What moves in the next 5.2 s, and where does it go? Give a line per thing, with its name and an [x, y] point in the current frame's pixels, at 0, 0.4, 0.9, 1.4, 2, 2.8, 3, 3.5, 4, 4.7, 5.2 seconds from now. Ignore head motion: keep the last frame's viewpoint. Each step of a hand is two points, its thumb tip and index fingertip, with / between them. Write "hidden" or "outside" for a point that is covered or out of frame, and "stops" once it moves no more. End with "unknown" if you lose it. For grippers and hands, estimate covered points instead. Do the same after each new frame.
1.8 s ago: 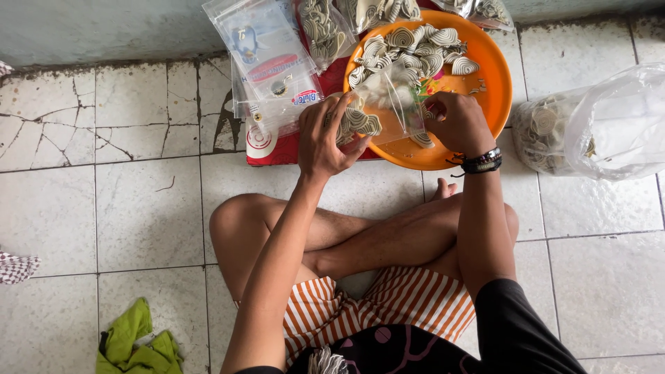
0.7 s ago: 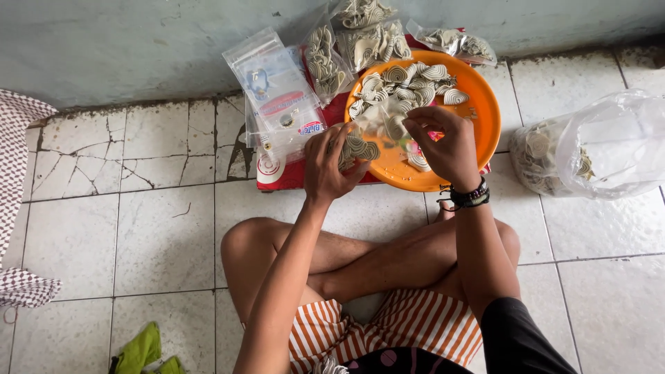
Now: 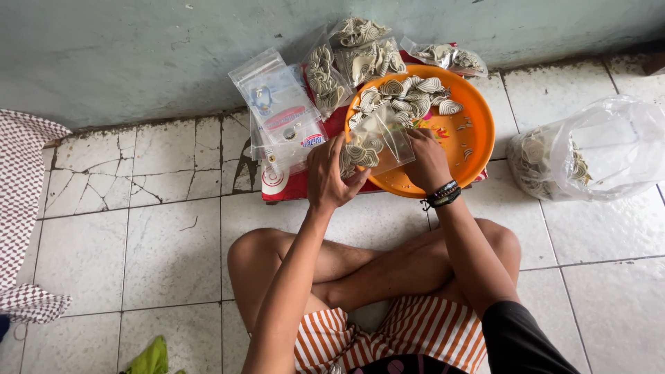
small clear plastic bag of spiral crackers: [374, 145] [375, 145] [370, 155] [369, 154] [360, 163] [369, 158] stops
striped spiral cracker: hidden hidden hidden hidden hidden [411, 134] [401, 136] [400, 137] [406, 133] [396, 139] [382, 156]
left hand: [372, 172]/[346, 132] [370, 173]/[345, 134] [366, 177]/[341, 141] [363, 180]/[340, 146] [353, 183]/[329, 153] [365, 176]/[342, 151] stops
right hand: [410, 162]/[400, 139] [409, 161]/[406, 142] [429, 151]/[433, 153] [419, 158]/[426, 155] [424, 159]/[422, 159] [422, 139]/[416, 141] [410, 140]/[411, 143] [412, 140]/[410, 142] [414, 134]/[417, 141] [406, 142]/[412, 145] [412, 136]/[392, 142]

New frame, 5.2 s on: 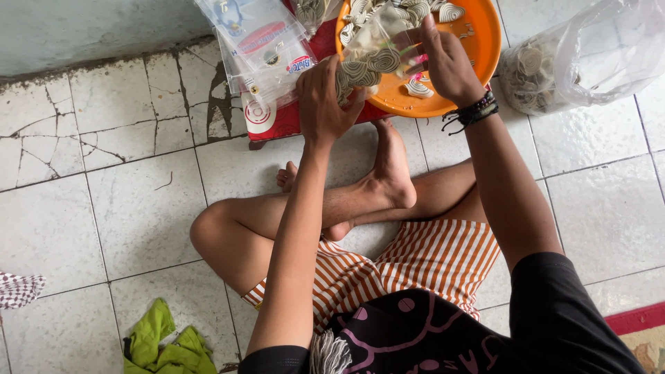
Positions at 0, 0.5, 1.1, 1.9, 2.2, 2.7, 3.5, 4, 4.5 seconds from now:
small clear plastic bag of spiral crackers: [372, 58] [373, 57] [371, 63] [367, 79] [367, 81] [363, 84] [380, 71] stops
right hand: [429, 23]/[396, 42] [408, 32]/[395, 49] [412, 38]/[396, 33] unknown

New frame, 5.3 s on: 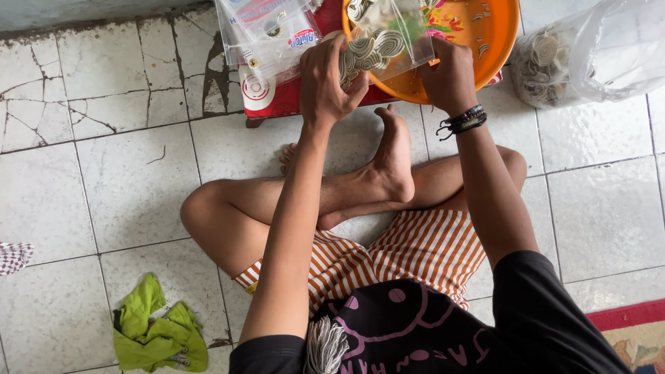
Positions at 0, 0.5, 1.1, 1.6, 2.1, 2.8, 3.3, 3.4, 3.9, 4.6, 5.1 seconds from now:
striped spiral cracker: hidden hidden hidden hidden [431, 44] [428, 25] [398, 39] [395, 39] [389, 26] [364, 35] hidden
right hand: [425, 61]/[419, 47] [434, 51]/[427, 29] [426, 59]/[423, 49] [436, 45]/[430, 31] [441, 36]/[441, 24] [452, 19]/[452, 5] [427, 20]/[426, 9] [427, 18]/[427, 7] [421, 10]/[422, 1] [405, 23]/[404, 13] [404, 19]/[401, 10]

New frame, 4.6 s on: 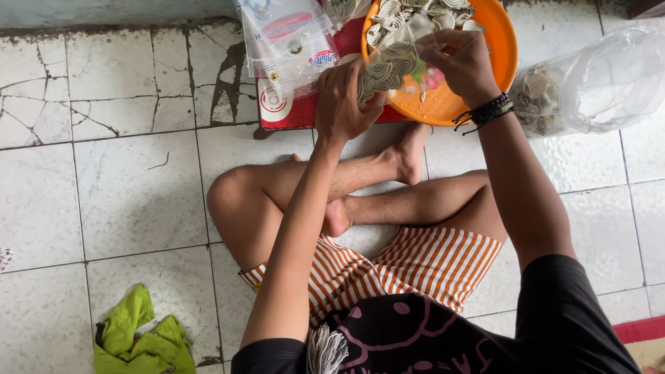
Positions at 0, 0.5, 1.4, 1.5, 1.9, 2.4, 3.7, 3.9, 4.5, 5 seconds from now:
small clear plastic bag of spiral crackers: [393, 64] [396, 65] [394, 68] [393, 69] [393, 68] [394, 69] [387, 58] [384, 53] [385, 55] [386, 58]
left hand: [384, 92]/[365, 59] [388, 97]/[376, 52] [383, 102]/[368, 50] [383, 102]/[364, 49] [381, 101]/[366, 51] [382, 104]/[377, 55] [374, 92]/[354, 49] stops
right hand: [420, 52]/[419, 43] [420, 48]/[418, 41] [423, 52]/[421, 54] [430, 48]/[418, 50] [432, 41]/[409, 45] [416, 48]/[402, 54] [435, 54]/[432, 29] [429, 50]/[424, 17] [431, 43]/[429, 34] [436, 65]/[435, 54]

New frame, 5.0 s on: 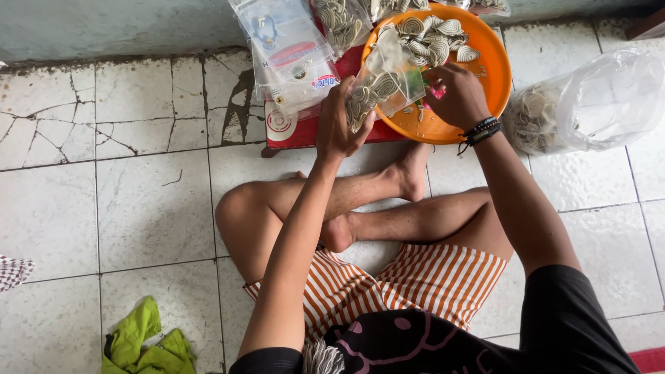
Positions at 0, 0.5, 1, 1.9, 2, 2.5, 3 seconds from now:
right hand: [429, 89]/[428, 80] [430, 100]/[421, 94] [409, 95]/[407, 82] [406, 119]/[408, 118] [405, 120]/[406, 122] [420, 121]/[428, 121] [400, 121]/[396, 118]

